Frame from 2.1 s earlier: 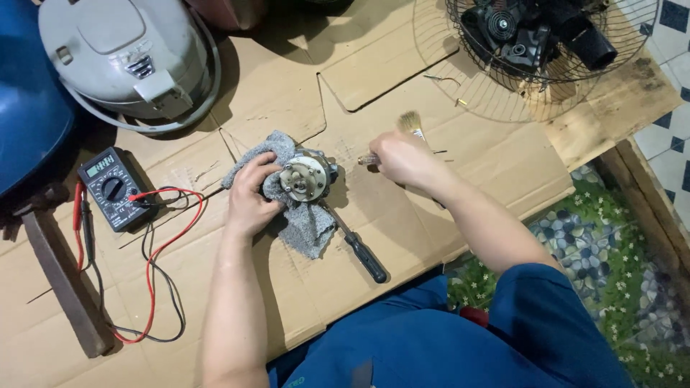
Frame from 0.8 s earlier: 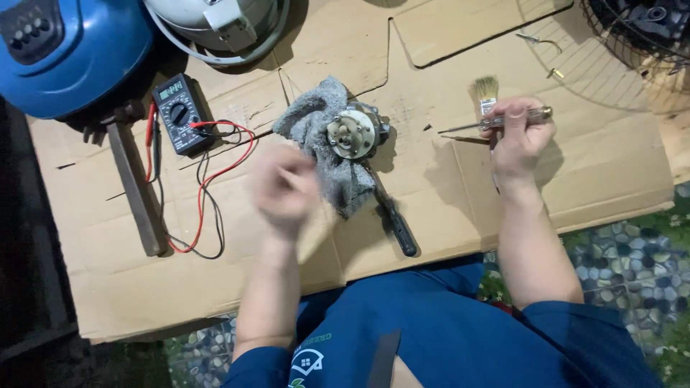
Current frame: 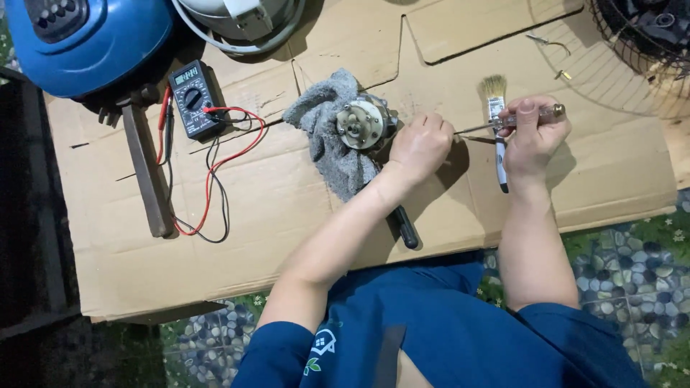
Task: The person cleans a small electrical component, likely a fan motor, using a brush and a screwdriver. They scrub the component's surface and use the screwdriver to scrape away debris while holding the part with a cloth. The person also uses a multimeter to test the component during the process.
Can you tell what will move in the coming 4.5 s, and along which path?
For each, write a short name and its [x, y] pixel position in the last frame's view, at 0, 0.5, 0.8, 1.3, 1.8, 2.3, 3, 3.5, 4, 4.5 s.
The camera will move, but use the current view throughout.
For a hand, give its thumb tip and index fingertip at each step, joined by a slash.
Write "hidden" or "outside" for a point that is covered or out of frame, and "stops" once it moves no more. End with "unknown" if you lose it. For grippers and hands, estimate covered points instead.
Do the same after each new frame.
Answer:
clear-handled tester screwdriver: [511, 121] [519, 125] [521, 173] [496, 182] [497, 180] [493, 173] [494, 150] [520, 157] [500, 174] [425, 174]
left hand: [434, 133]/[437, 134] [457, 139]/[454, 139] [416, 177]/[400, 167] [413, 176]/[395, 142] [414, 175]/[400, 147] [416, 174]/[408, 146] [413, 170]/[398, 140] [356, 185]/[356, 178] [381, 173]/[380, 176] [366, 188]/[366, 182]
right hand: [530, 97]/[519, 109] [547, 103]/[530, 116] [567, 167]/[543, 161] [521, 182]/[501, 174] [515, 180]/[498, 172] [502, 162]/[497, 166] [526, 132]/[509, 143] [550, 139]/[532, 147] [515, 157]/[506, 168] [425, 165]/[424, 163]

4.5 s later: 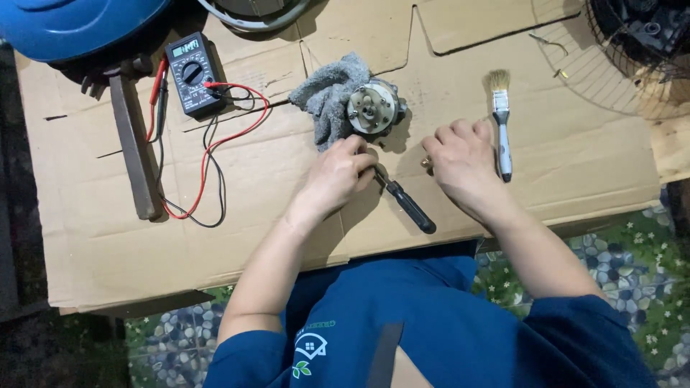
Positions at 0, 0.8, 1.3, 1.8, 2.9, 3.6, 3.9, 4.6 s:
clear-handled tester screwdriver: [430, 162] [444, 141] stops
left hand: [372, 173]/[372, 167] [369, 156]/[366, 150] [338, 136]/[334, 129] [381, 136]/[360, 80] [377, 141]/[359, 86] [379, 141]/[363, 83] [380, 143]/[364, 83] [374, 136]/[358, 83]
right hand: [434, 151]/[432, 149] [405, 129]/[404, 125] [394, 107]/[392, 106] [395, 106]/[390, 100] [412, 90]/[408, 77] [392, 100]/[386, 96] [397, 102]/[386, 98] [403, 129]/[391, 100]

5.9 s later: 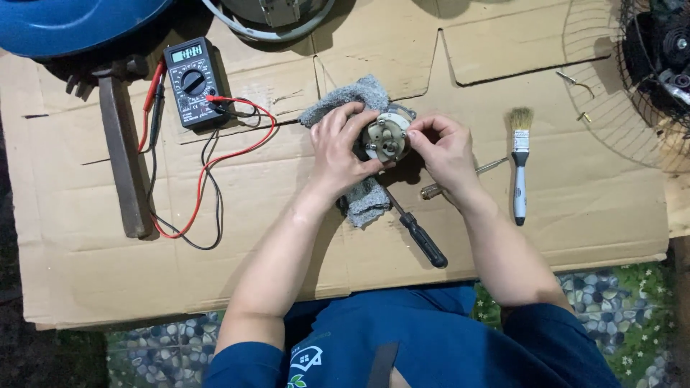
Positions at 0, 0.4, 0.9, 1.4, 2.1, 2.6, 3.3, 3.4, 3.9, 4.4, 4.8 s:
right hand: [410, 133]/[408, 130] [407, 130]/[414, 121] [469, 151]/[472, 147] [411, 147]/[408, 143] [409, 128]/[413, 130] [406, 132]/[408, 132] [417, 124]/[424, 130] [415, 124]/[426, 131] [412, 120]/[418, 124] [412, 120]/[415, 123] [408, 129]/[406, 124]

